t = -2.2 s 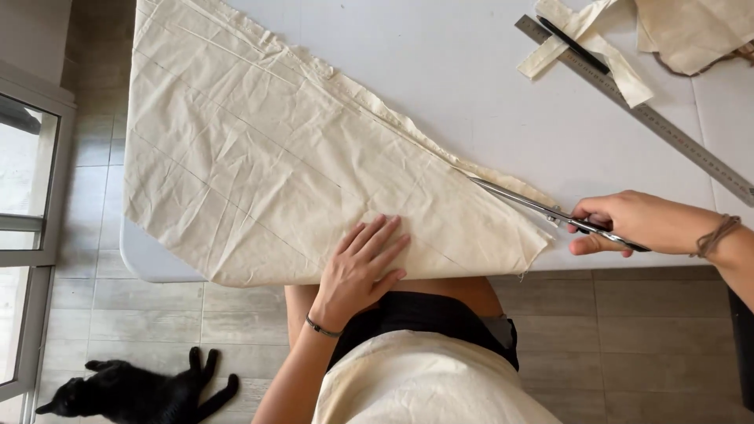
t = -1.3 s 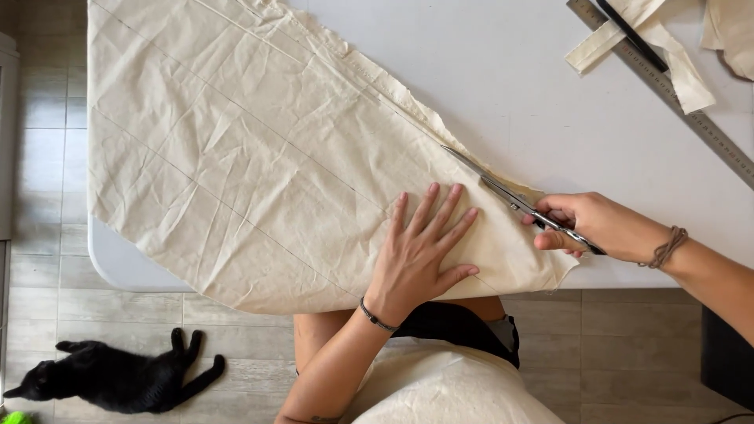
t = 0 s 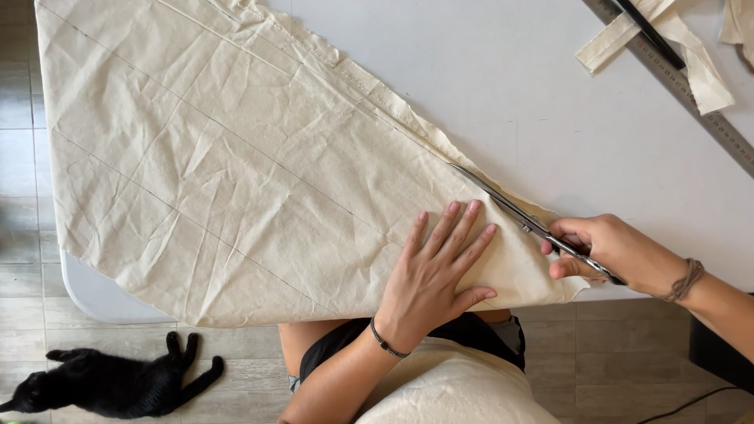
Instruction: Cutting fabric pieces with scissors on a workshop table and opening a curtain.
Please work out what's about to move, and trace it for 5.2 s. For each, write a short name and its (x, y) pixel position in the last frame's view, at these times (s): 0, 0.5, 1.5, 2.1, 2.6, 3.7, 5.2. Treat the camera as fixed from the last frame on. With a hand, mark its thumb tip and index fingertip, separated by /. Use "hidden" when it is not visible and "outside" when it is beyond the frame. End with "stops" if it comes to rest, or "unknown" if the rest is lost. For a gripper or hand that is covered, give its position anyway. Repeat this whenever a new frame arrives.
metal scissors: (536, 226) (536, 227) (511, 212) (512, 212) (498, 203) (498, 199) (485, 194)
large cream fabric with pencil lines: (259, 183) (260, 181) (253, 177) (252, 178) (250, 179) (250, 183) (228, 158)
left hand: (501, 296)/(496, 223) (503, 297)/(497, 223) (502, 305)/(502, 229) (501, 305)/(501, 230) (502, 308)/(503, 232) (500, 311)/(503, 232) (491, 334)/(513, 261)
right hand: (549, 261)/(550, 263) (555, 255)/(547, 263) (515, 258)/(529, 246) (517, 261)/(535, 247) (505, 249)/(517, 235) (506, 239)/(516, 231) (492, 238)/(505, 232)

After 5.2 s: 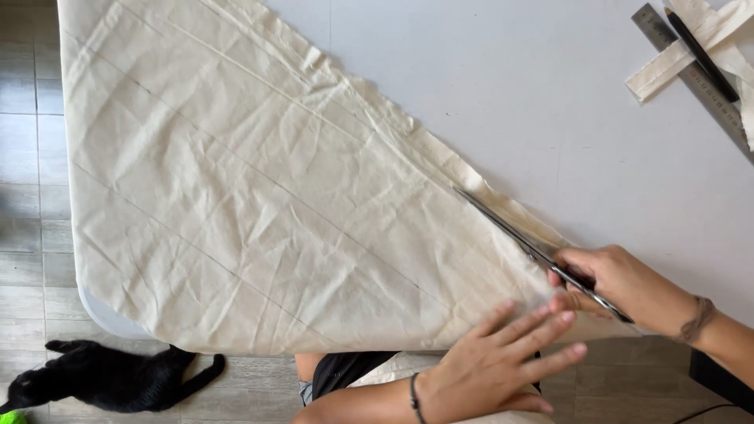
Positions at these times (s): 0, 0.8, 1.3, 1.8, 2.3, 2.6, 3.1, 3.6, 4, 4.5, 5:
metal scissors: (540, 256) (520, 238) (519, 240) (519, 244) (494, 225) (495, 225) (497, 227) (500, 227) (480, 210) (484, 213) (482, 206)
large cream fabric with pencil lines: (277, 206) (269, 199) (268, 194) (260, 183) (254, 184) (251, 182) (251, 183) (250, 183) (249, 184) (248, 182) (244, 178)
left hand: (546, 406)/(579, 343) (483, 288)/(444, 207) (483, 288)/(444, 207) (476, 281)/(444, 207) (467, 259)/(439, 192) (467, 261)/(440, 193) (467, 261)/(440, 194) (467, 263)/(440, 194) (468, 265)/(443, 194) (471, 268)/(447, 194) (422, 234)/(385, 164)
right hand: (549, 306)/(558, 295) (529, 277)/(538, 277) (522, 292)/(541, 280) (532, 295)/(536, 278) (499, 272)/(513, 263) (499, 272)/(514, 264) (499, 276)/(517, 266) (506, 277)/(521, 262) (488, 261)/(502, 244) (486, 264)/(510, 251) (488, 254)/(505, 242)

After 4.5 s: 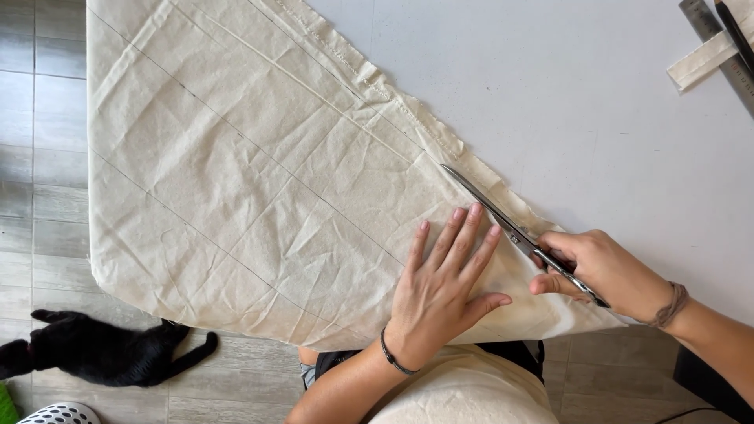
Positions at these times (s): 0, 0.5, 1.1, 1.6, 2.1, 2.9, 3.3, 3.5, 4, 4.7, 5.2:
metal scissors: (524, 239) (522, 231) (501, 217) (502, 217) (502, 218) (481, 196) (481, 196) (495, 201) (511, 205) (507, 196) (506, 195)
large cream fabric with pencil lines: (295, 194) (292, 191) (283, 191) (282, 189) (279, 188) (278, 182) (274, 181) (261, 169) (252, 137) (246, 139) (246, 138)
left hand: (516, 299)/(500, 224) (469, 260)/(440, 189) (474, 265)/(452, 193) (475, 265)/(453, 195) (474, 266)/(453, 195) (477, 271)/(456, 196) (477, 274)/(458, 197) (487, 281)/(467, 201) (450, 215)/(400, 139) stops
right hand: (525, 291)/(548, 278) (527, 281)/(541, 268) (505, 266)/(521, 253) (505, 265)/(524, 257) (504, 269)/(526, 259) (485, 242)/(505, 235) (484, 243)/(509, 236) (501, 249)/(517, 242) (526, 242)/(539, 241) (522, 238)/(539, 233) (521, 237)/(535, 230)

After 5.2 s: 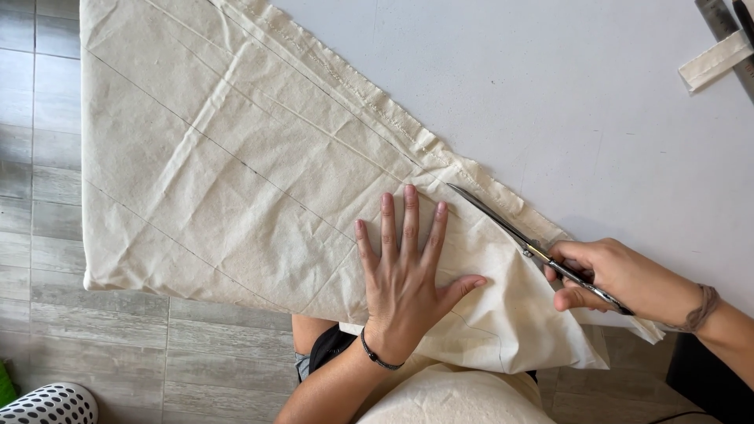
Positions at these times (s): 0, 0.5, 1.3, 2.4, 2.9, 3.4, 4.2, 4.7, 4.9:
metal scissors: (536, 251) (509, 232) (512, 235) (488, 217) (489, 218) (491, 223) (502, 277) stops
large cream fabric with pencil lines: (295, 194) (284, 190) (283, 190) (276, 186) (276, 186) (278, 189) (286, 221) stops
left hand: (491, 279)/(443, 202) (491, 282)/(440, 201) (491, 282)/(440, 201) (488, 284)/(441, 202) (487, 284)/(442, 202) (491, 289)/(443, 205) (454, 293)/(410, 224) (456, 295)/(418, 226) (456, 294)/(419, 226)
right hand: (549, 295)/(563, 289) (516, 282)/(530, 268) (517, 287)/(533, 273) (495, 271)/(509, 252) (494, 272)/(509, 253) (495, 275)/(512, 262) (503, 328)/(516, 315) (510, 338)/(519, 311) (506, 336)/(518, 309)

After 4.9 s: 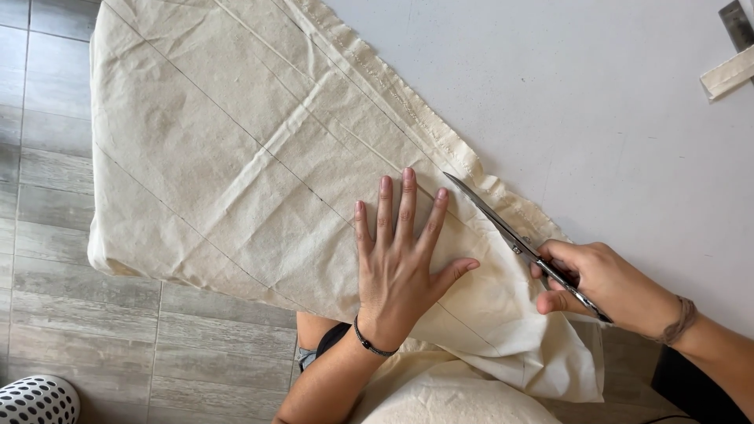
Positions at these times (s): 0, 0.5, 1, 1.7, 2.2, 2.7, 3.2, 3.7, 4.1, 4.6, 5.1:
metal scissors: (525, 250) (527, 252) (528, 253) (519, 244) (515, 240) (514, 239) (506, 230) (488, 217) (489, 217) (490, 218) (471, 196)
left hand: (482, 260)/(445, 189) (482, 260)/(442, 187) (482, 258)/(443, 188) (485, 264)/(441, 189) (485, 265)/(440, 191) (486, 265)/(441, 191) (488, 270)/(441, 193) stops
right hand: (530, 308)/(541, 283) (528, 305)/(543, 288) (526, 301)/(542, 293) (520, 294)/(533, 284) (514, 291)/(547, 275) (508, 290)/(554, 276) (509, 283)/(527, 268) (491, 264)/(516, 259) (487, 265)/(516, 260) (485, 264)/(513, 260) (474, 247)/(494, 237)

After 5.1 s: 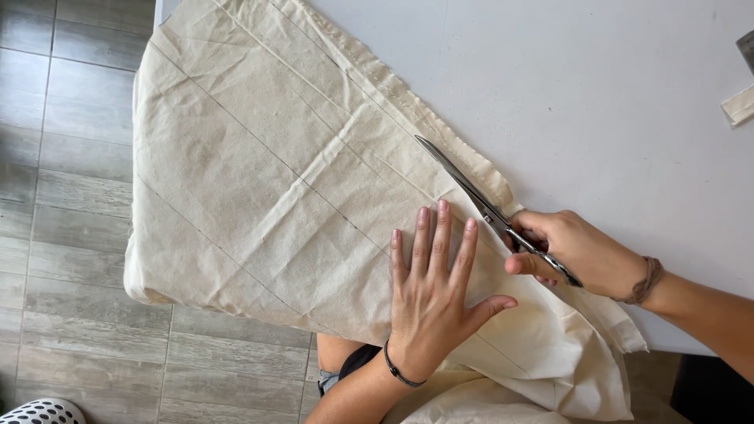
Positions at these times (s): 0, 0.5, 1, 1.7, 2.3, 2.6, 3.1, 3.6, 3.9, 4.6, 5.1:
metal scissors: (496, 218) (493, 217) (501, 223) (546, 264) (543, 252) (544, 255) (541, 258) (540, 255) (526, 235) (512, 224) (511, 223)
large cream fabric with pencil lines: (336, 204) (337, 206) (316, 195) (322, 221) (305, 212) (300, 209) (303, 207) (301, 203) (303, 200) (295, 199) (295, 199)
left hand: (521, 299)/(473, 218) (523, 302)/(476, 220) (514, 289)/(476, 217) (527, 310)/(503, 242) (504, 278)/(454, 202) (509, 283)/(455, 203) (509, 283)/(456, 204) (511, 285)/(456, 205) (512, 293)/(455, 208) (510, 302)/(455, 211) (510, 303)/(456, 212)
right hand: (502, 269)/(520, 259) (501, 265)/(516, 256) (506, 269)/(516, 259) (552, 316)/(560, 304) (542, 306)/(562, 304) (547, 311)/(579, 308) (536, 312)/(576, 309) (539, 314)/(560, 307) (523, 290)/(545, 290) (508, 289)/(529, 266) (505, 280)/(545, 278)

